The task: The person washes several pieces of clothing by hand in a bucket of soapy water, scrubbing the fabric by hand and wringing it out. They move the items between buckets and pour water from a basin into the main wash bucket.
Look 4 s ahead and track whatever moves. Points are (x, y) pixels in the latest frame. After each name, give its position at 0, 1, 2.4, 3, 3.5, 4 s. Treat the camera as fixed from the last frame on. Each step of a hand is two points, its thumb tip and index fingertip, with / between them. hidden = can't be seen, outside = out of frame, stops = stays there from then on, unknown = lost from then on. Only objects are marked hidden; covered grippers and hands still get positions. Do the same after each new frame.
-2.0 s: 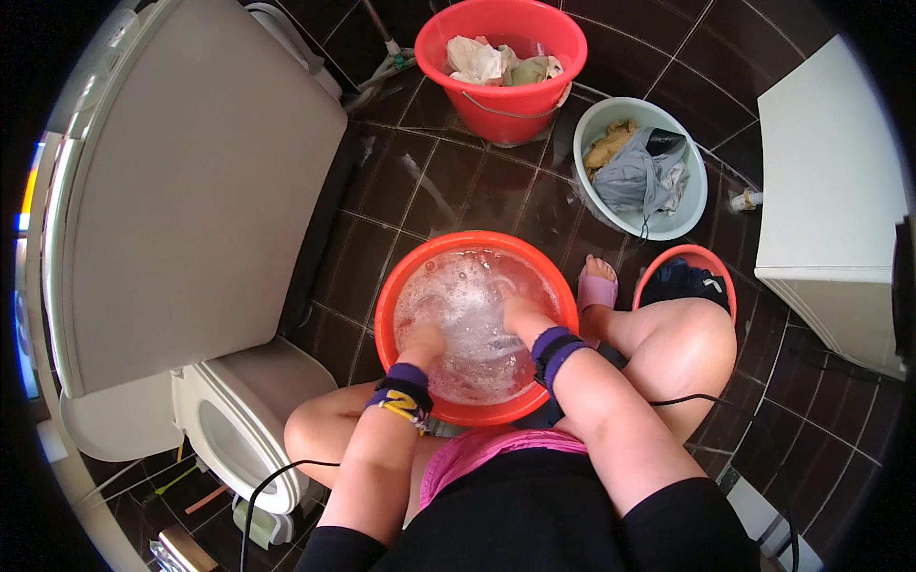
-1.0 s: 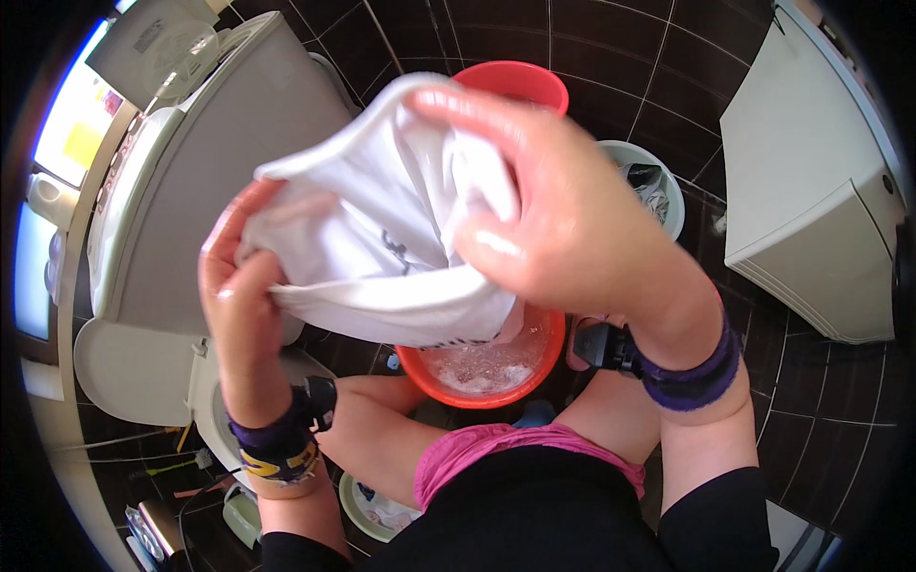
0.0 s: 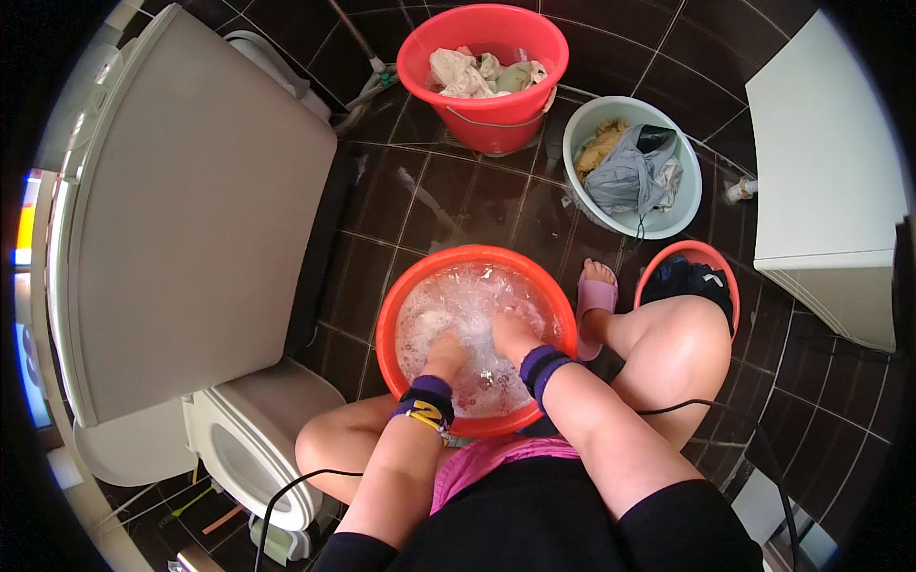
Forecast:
white garment with black lettering: (478, 340) (434, 343) (478, 347) (468, 323) (465, 331) (470, 340)
left hand: (464, 350)/(457, 327) (400, 366)/(411, 327) (441, 319)/(421, 303) (451, 285)/(474, 287) (425, 295)/(432, 287) (447, 314)/(433, 302)
right hand: (498, 323)/(495, 311) (467, 379)/(448, 281) (488, 316)/(501, 286) (445, 351)/(455, 341) (468, 294)/(479, 294) (485, 321)/(490, 297)

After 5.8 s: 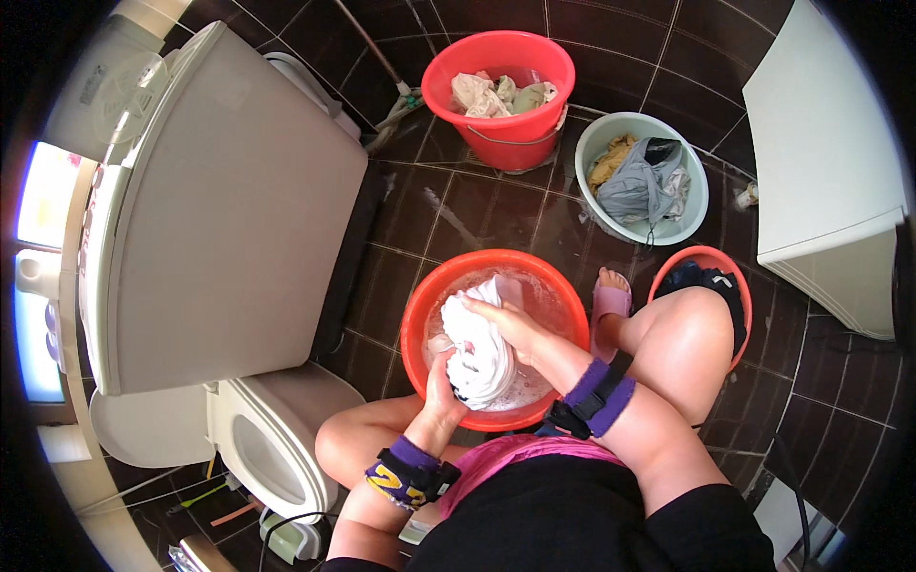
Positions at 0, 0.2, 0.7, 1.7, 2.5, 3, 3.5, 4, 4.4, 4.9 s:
white garment with black lettering: (478, 347) (488, 332) (491, 330) (480, 334) (496, 352) (489, 342) (492, 310) (477, 313) (470, 305) (477, 311)
left hand: (454, 351)/(479, 340) (479, 353)/(491, 351) (489, 358)/(477, 359) (456, 306)/(476, 303) (478, 360)/(475, 351) (486, 365)/(466, 319) (480, 329)/(469, 306) (449, 302)/(464, 278) (433, 275)/(464, 261) (440, 278)/(459, 280)
right hand: (464, 301)/(455, 308) (488, 330)/(482, 310) (512, 330)/(527, 312) (481, 305)/(487, 304) (511, 323)/(517, 306) (480, 333)/(496, 290) (526, 266)/(493, 266) (510, 296)/(505, 288) (484, 343)/(485, 287) (486, 342)/(478, 319)

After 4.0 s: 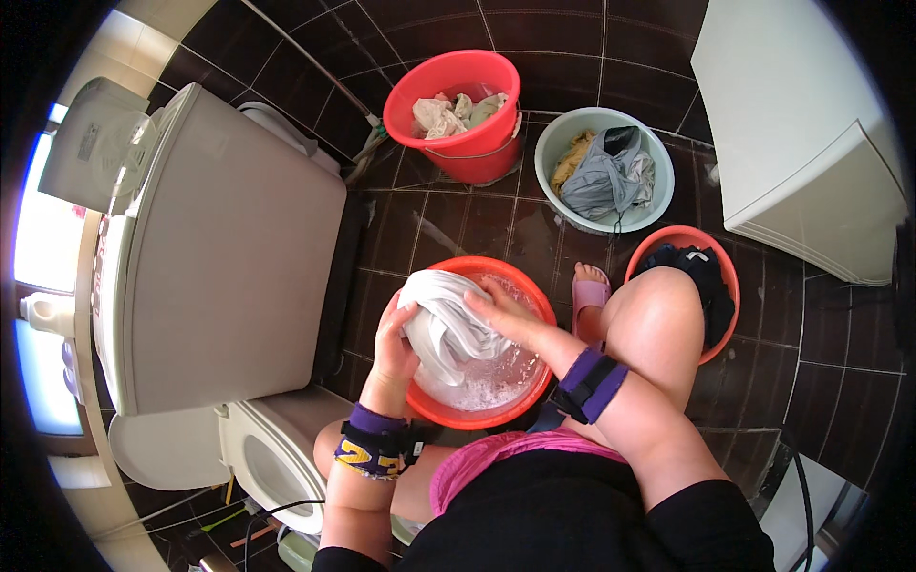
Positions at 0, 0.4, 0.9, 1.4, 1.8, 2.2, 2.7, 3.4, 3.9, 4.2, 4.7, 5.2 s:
white garment with black lettering: (451, 317) (445, 312) (454, 318) (431, 341) (432, 351) (454, 348) (462, 352) (481, 262) (426, 120) stops
cream-white garment with dark print: hidden hidden hidden hidden hidden hidden hidden hidden hidden hidden (456, 350) (424, 338)
left hand: (410, 305)/(425, 284) (400, 284)/(429, 269) (411, 288)/(431, 289) (368, 295)/(402, 272) (410, 291)/(411, 293) (456, 299)/(451, 297) (464, 303)/(456, 304) (430, 246)/(443, 241) (454, 322)/(446, 310) (464, 363)/(446, 344) (428, 341)/(433, 329) (367, 335)/(376, 313)
right hand: (465, 294)/(470, 290) (446, 339)/(449, 290) (454, 340)/(449, 321) (460, 328)/(420, 347) (432, 353)/(422, 357) (441, 360)/(442, 351) (449, 364)/(455, 359) (468, 269)/(465, 264) (455, 261)/(455, 254) (471, 312)/(469, 305) (482, 316)/(479, 308) (479, 329)/(470, 310)

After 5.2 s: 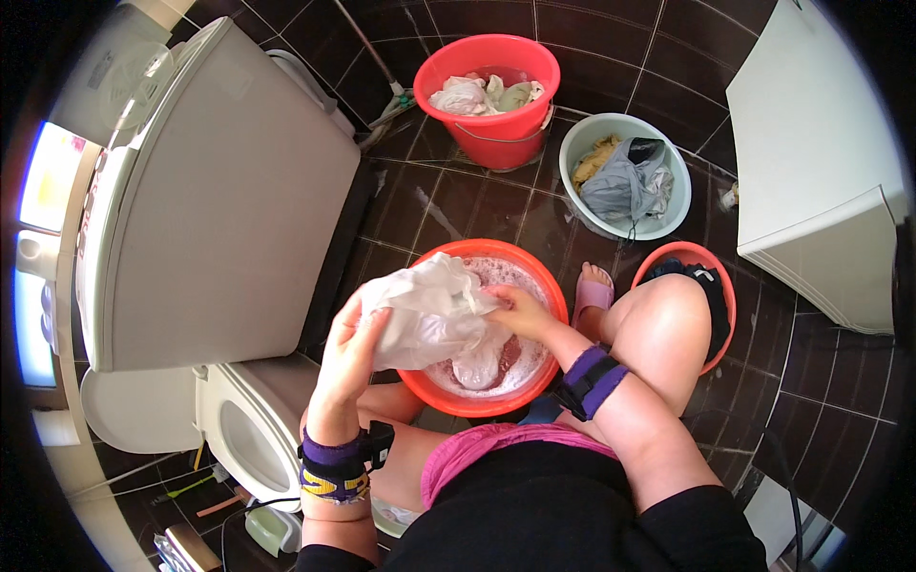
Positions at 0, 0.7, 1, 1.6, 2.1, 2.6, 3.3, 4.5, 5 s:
cream-white garment with dark print: (437, 317) (476, 307) (480, 310) (477, 315) (468, 310) (470, 307) (476, 325) (472, 310) (477, 319)
left hand: (387, 308)/(398, 285) (461, 312)/(452, 293) (462, 363)/(458, 345) (436, 348)/(438, 350) (428, 307)/(422, 293) (462, 328)/(456, 311) (449, 354)/(454, 330) (446, 334)/(442, 296) (464, 343)/(462, 317)
right hand: (488, 315)/(480, 294) (509, 304)/(516, 277) (497, 354)/(505, 328) (498, 328)/(500, 321) (503, 289)/(509, 273) (501, 321)/(498, 301) (514, 326)/(506, 299) (502, 317)/(489, 283) (490, 311)/(495, 309)

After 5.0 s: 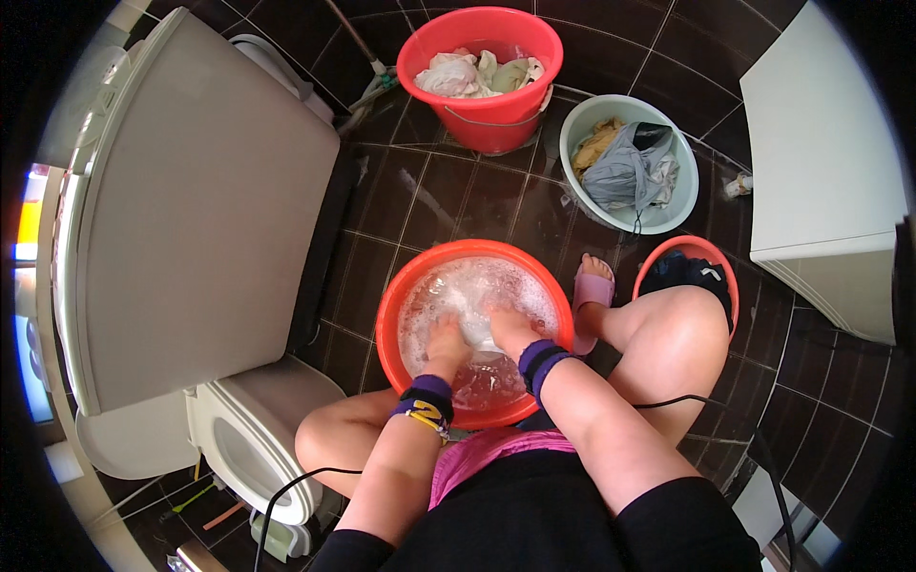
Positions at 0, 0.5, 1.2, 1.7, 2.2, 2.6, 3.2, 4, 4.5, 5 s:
cream-white garment with dark print: (474, 317) (470, 337) (403, 334) (424, 303) (475, 312) (476, 323) (460, 317) (457, 345) (471, 315) (462, 311)
left hand: (460, 344)/(458, 316) (461, 363)/(455, 313) (352, 354)/(323, 312) (311, 280)/(301, 269) (433, 306)/(430, 301) (444, 291)/(463, 295) (439, 296)/(463, 292) (423, 334)/(453, 323) (455, 331)/(436, 318) (452, 332)/(439, 326)
right hand: (488, 310)/(493, 305) (494, 317)/(489, 314) (460, 367)/(447, 278) (460, 343)/(456, 274) (488, 325)/(500, 284) (468, 327)/(465, 291) (451, 334)/(459, 329) (467, 286)/(457, 289) (485, 321)/(497, 284) (480, 301)/(491, 301)

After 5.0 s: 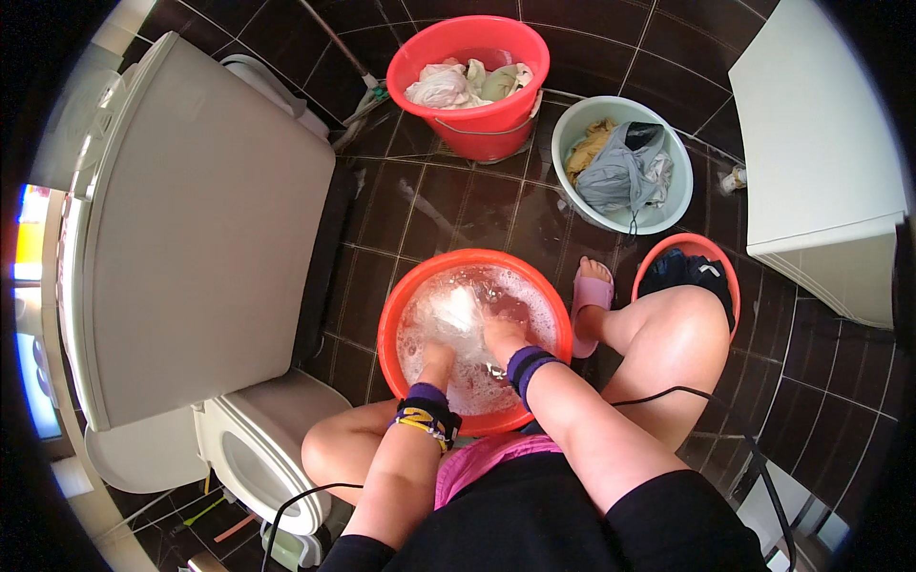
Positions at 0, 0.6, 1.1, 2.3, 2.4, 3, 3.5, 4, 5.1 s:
cream-white garment with dark print: (462, 322) (451, 341) (471, 331) (460, 329) (462, 330) (458, 337) (456, 345) (461, 350) (515, 200)
left hand: (454, 343)/(441, 337) (472, 372)/(441, 332) (445, 333)/(430, 318) (426, 289)/(445, 285) (427, 290)/(446, 286) (381, 308)/(418, 260) (424, 273)/(436, 290) (466, 293)/(464, 292) (476, 191)/(487, 191)
right hand: (479, 312)/(491, 311) (444, 354)/(449, 322) (485, 303)/(483, 307) (453, 360)/(453, 329) (453, 360)/(453, 334) (505, 332)/(436, 356) (470, 341)/(442, 363) (447, 366)/(445, 334) (518, 206)/(506, 201)

